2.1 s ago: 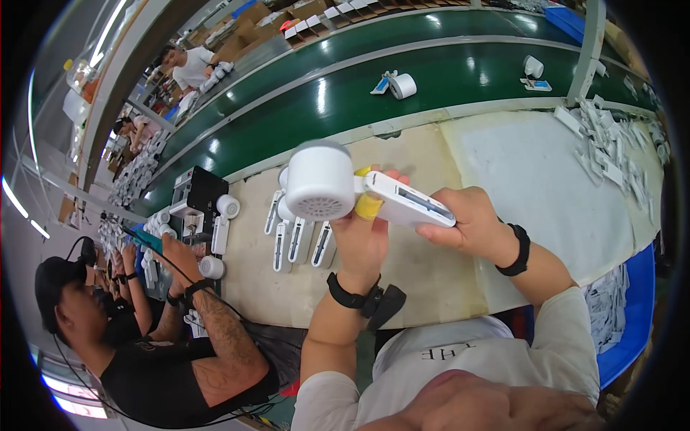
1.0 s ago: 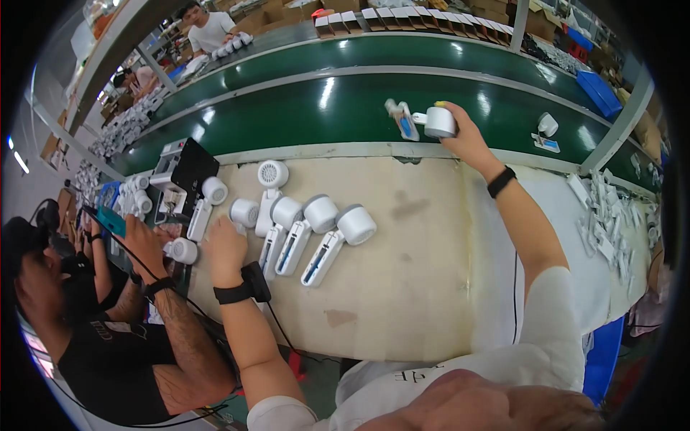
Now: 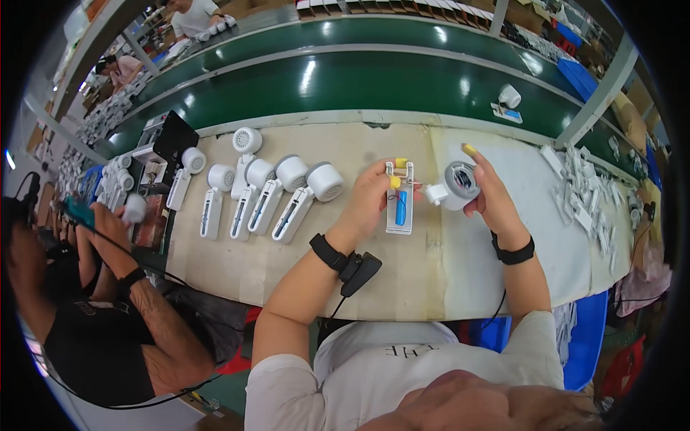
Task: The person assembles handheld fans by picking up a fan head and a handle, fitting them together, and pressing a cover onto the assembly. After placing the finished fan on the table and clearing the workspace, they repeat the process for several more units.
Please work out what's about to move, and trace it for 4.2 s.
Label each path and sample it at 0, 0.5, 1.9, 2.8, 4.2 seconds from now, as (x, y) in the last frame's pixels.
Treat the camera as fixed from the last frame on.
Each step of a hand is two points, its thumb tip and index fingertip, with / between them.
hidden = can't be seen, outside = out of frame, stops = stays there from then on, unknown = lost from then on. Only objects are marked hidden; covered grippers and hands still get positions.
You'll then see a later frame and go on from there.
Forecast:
round white fan head: (458, 184) (467, 186) (466, 190) (454, 180) (418, 160)
white fan handle with blue battery: (400, 200) (404, 223) (411, 210) (401, 223) (433, 220)
left hand: (395, 172)/(409, 164) (414, 198)/(424, 188) (422, 215)/(424, 207) (422, 213)/(421, 205) (418, 189)/(424, 181)
right hand: (470, 176)/(463, 155) (459, 204)/(473, 166) (467, 198)/(475, 186) (463, 197)/(451, 155) (549, 204)/(546, 188)

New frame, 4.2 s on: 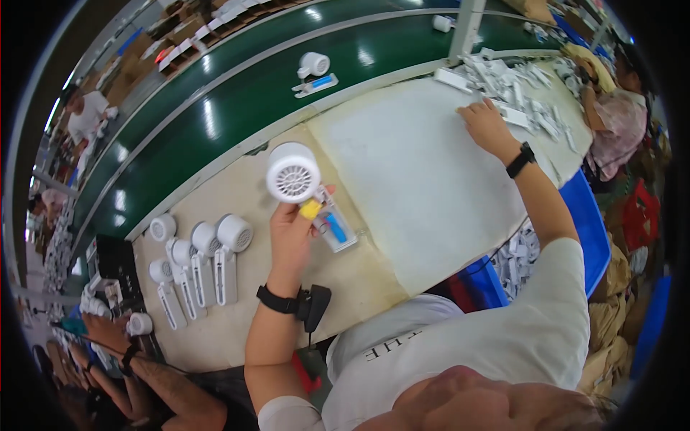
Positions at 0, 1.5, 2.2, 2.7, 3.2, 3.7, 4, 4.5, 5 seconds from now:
round white fan head: (293, 173) (253, 206) (249, 239) (155, 271) (161, 281) stops
white fan handle with blue battery: (334, 224) (298, 210) (346, 274) (161, 301) (166, 314) stops
white plastic handle cover: (509, 114) (306, 207) (349, 264) (163, 300) (168, 314) stops
round white fan head: (315, 65) (315, 65) (315, 65) (315, 65) (264, 80) (423, 124) (504, 200) (501, 205) (516, 180)
white fan handle with blue battery: (316, 85) (316, 85) (316, 85) (316, 85) (251, 102) (391, 176) (440, 239) (439, 225) (472, 197)
left hand: (311, 199)/(316, 186) (288, 204)/(278, 185) (301, 283)/(291, 242) (161, 288)/(154, 285) (183, 152)/(181, 128) (362, 119)/(420, 151) (432, 185)/(452, 183) (441, 216)/(444, 205) (459, 214)/(450, 202)
right hand: (470, 124)/(459, 111) (314, 218)/(293, 182) (365, 281)/(372, 259) (310, 122)/(296, 104) (286, 94)/(268, 73) (434, 157)/(421, 92) (485, 206)/(506, 166) (484, 203)/(503, 196) (503, 202)/(493, 156)

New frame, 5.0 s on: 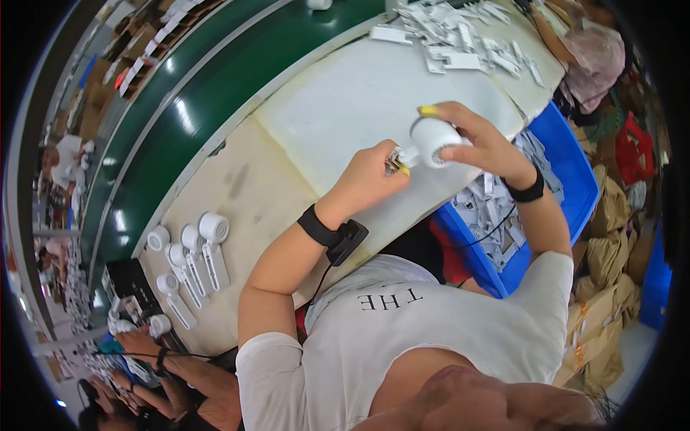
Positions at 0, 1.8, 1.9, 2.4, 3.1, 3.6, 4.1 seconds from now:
round white fan head: (436, 141) (354, 67) (317, 81) (297, 123) (266, 112) (252, 116) (165, 272)
white fan handle with blue battery: (396, 163) (384, 125) (371, 107) (339, 126) (354, 131) (296, 154) hidden
white plastic handle cover: (463, 61) (451, 58) (431, 74) (351, 125) (354, 126) (303, 155) hidden
left hand: (403, 173)/(395, 161) (362, 102)/(371, 96) (343, 104)/(350, 94) (332, 132)/(336, 115) (308, 125)/(312, 103) (282, 131)/(281, 116) (175, 292)/(165, 287)
right hand: (443, 158)/(427, 111) (452, 75)/(450, 53) (426, 95)/(430, 67) (357, 148)/(348, 111) (368, 164)/(366, 148) (386, 159)/(378, 135) (453, 129)/(448, 119)

